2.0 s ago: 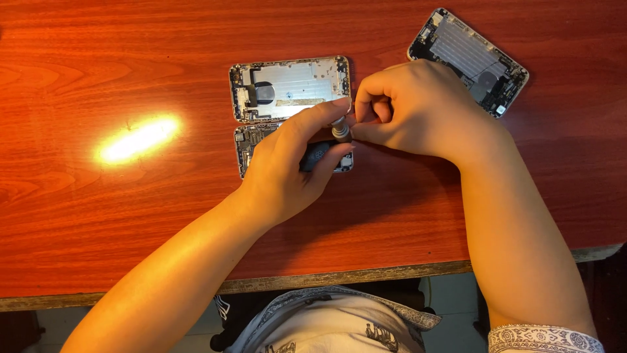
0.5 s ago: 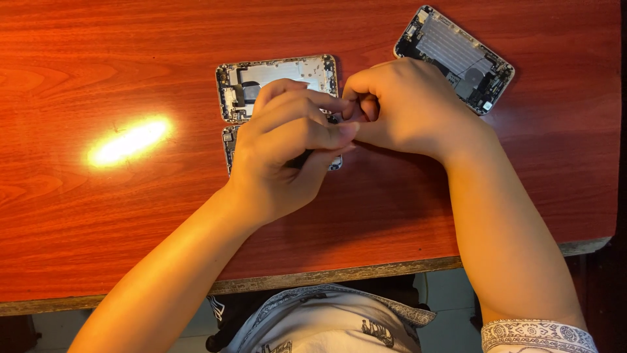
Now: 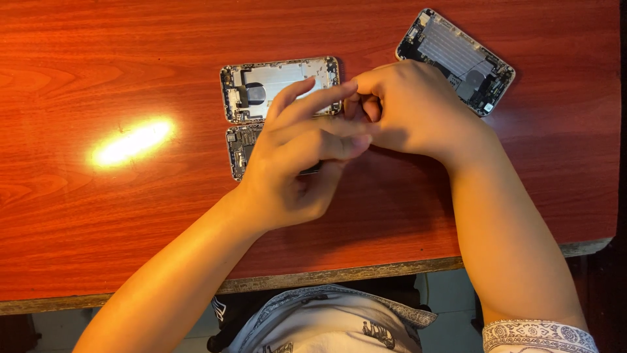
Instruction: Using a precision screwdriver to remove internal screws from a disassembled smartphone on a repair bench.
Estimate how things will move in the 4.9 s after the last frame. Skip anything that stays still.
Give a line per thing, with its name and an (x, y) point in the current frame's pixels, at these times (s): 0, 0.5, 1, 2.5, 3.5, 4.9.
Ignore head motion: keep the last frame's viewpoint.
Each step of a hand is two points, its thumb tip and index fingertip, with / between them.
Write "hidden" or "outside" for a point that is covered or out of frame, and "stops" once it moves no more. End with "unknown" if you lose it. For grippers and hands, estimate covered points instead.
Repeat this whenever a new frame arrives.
silver precision screwdriver: (343, 130) (348, 137) (264, 66) (239, 55) (270, 75) (240, 94)
left hand: (340, 143)/(358, 154) (346, 141)/(368, 112) (285, 83)/(229, 21) (252, 69)/(214, 14) (286, 89)/(242, 31) (260, 108)/(213, 58)
right hand: (346, 124)/(381, 123) (355, 122)/(361, 126) (335, 129)/(364, 127) (327, 110)/(331, 109) (306, 111)/(313, 112) (335, 121)/(350, 112)

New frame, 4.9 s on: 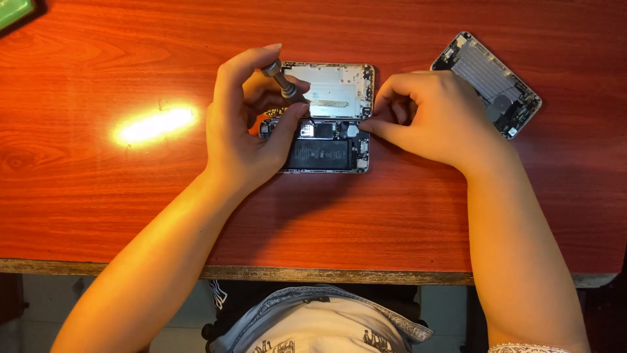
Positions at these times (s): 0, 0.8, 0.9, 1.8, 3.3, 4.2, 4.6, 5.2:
silver precision screwdriver: (289, 90) (312, 102) hidden hidden (306, 67) (294, 69) (300, 71) (312, 88)
left hand: (303, 106)/(273, 54) (321, 112)/(316, 85) (338, 111)/(322, 108) (316, 101)/(308, 107) (321, 84)/(283, 26) (311, 83)/(259, 33) (316, 86)/(268, 33) (329, 106)/(292, 50)
right hand: (365, 128)/(381, 121) (367, 130)/(386, 123) (365, 131)/(382, 124) (365, 129)/(382, 125) (349, 106)/(352, 101) (337, 109)/(344, 108) (337, 110)/(343, 109) (364, 111)/(381, 110)

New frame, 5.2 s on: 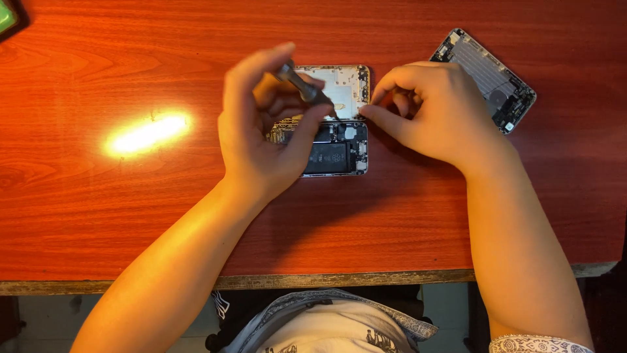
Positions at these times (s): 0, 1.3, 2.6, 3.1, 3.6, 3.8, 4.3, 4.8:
silver precision screwdriver: (309, 92) hidden (295, 89) (290, 82) (244, 63) (233, 50) (216, 78) (210, 90)
left hand: (326, 110)/(287, 55) (373, 140)/(369, 158) (308, 97)/(267, 43) (305, 97)/(264, 41) (260, 68)/(195, 13) (241, 55)/(184, 4) (178, 39)/(214, 12) (202, 58)/(226, 12)
right hand: (361, 112)/(377, 110) (361, 131)/(388, 130) unknown

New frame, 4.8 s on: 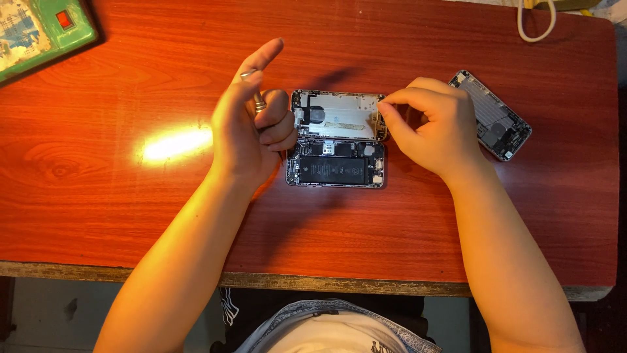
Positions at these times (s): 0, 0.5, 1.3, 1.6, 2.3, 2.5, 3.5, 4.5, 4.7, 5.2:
silver precision screwdriver: (260, 105) (264, 107) (267, 110) (267, 109) (265, 107) (267, 107) (275, 122) (325, 153) stops
left hand: (260, 79)/(280, 46) (242, 88)/(290, 45) (246, 89)/(294, 49) (246, 89)/(296, 49) (244, 67)/(289, 46) (257, 72)/(284, 44) (313, 108)/(307, 51) (326, 134)/(335, 80) (324, 135)/(335, 80) (322, 139)/(336, 79)
right hand: (383, 102)/(382, 107) (379, 106)/(380, 110) (377, 108)/(379, 110) (378, 109)/(379, 109) (378, 109)/(378, 111) (378, 109)/(378, 111) (367, 118)/(368, 119) (332, 166)/(336, 155) (332, 164)/(337, 154) (326, 166)/(338, 147)

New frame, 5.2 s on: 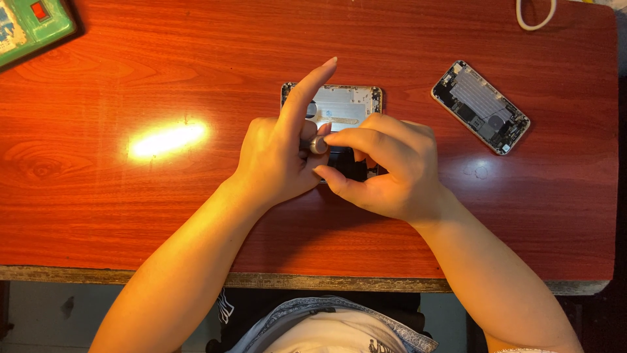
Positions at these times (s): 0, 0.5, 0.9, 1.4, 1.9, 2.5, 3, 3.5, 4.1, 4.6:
silver precision screwdriver: (317, 145) (328, 138) (340, 132) (321, 106) (324, 103) (334, 127) (333, 120) (316, 97) (339, 109) (341, 108)
left hand: (314, 133)/(327, 70) (326, 144)/(342, 84) (336, 136)/(353, 99) (329, 113)/(323, 78) (329, 110)/(326, 75) (319, 139)/(343, 120) (323, 130)/(339, 96) (326, 114)/(302, 59) (341, 124)/(337, 78) (340, 126)/(340, 77)
right hand: (317, 161)/(329, 142) (335, 145)/(345, 128) (348, 136)/(361, 115) (367, 130)/(381, 123) (358, 149)/(393, 144) (358, 148)/(392, 146) (360, 149)/(395, 146) (347, 150)/(351, 130) (390, 107)/(392, 119) (372, 145)/(374, 147)

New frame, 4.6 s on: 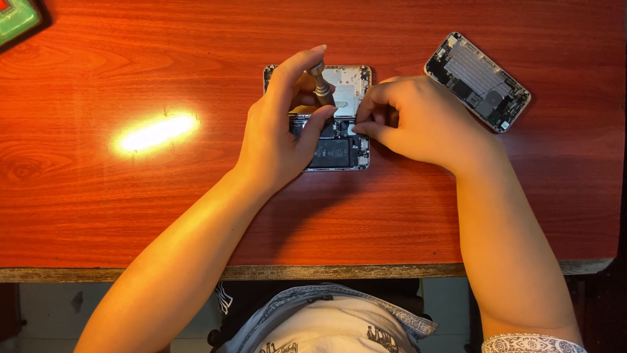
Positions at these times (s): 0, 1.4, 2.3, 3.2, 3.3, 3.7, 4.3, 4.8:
silver precision screwdriver: (323, 90) (324, 92) (324, 93) (338, 103) (338, 103) (343, 109) (349, 118) (325, 95)
left hand: (325, 110)/(319, 56) (328, 107)/(319, 56) (329, 107)/(315, 59) (339, 119)/(336, 72) (339, 119)/(338, 72) (330, 135)/(365, 112) (345, 132)/(358, 96) (335, 111)/(314, 57)
right hand: (361, 129)/(363, 130) (349, 127)/(351, 125) (341, 130)/(344, 128) (359, 123)/(362, 124) (360, 126)/(363, 127) (369, 121)/(374, 128) (362, 126)/(369, 125) (358, 121)/(366, 125)

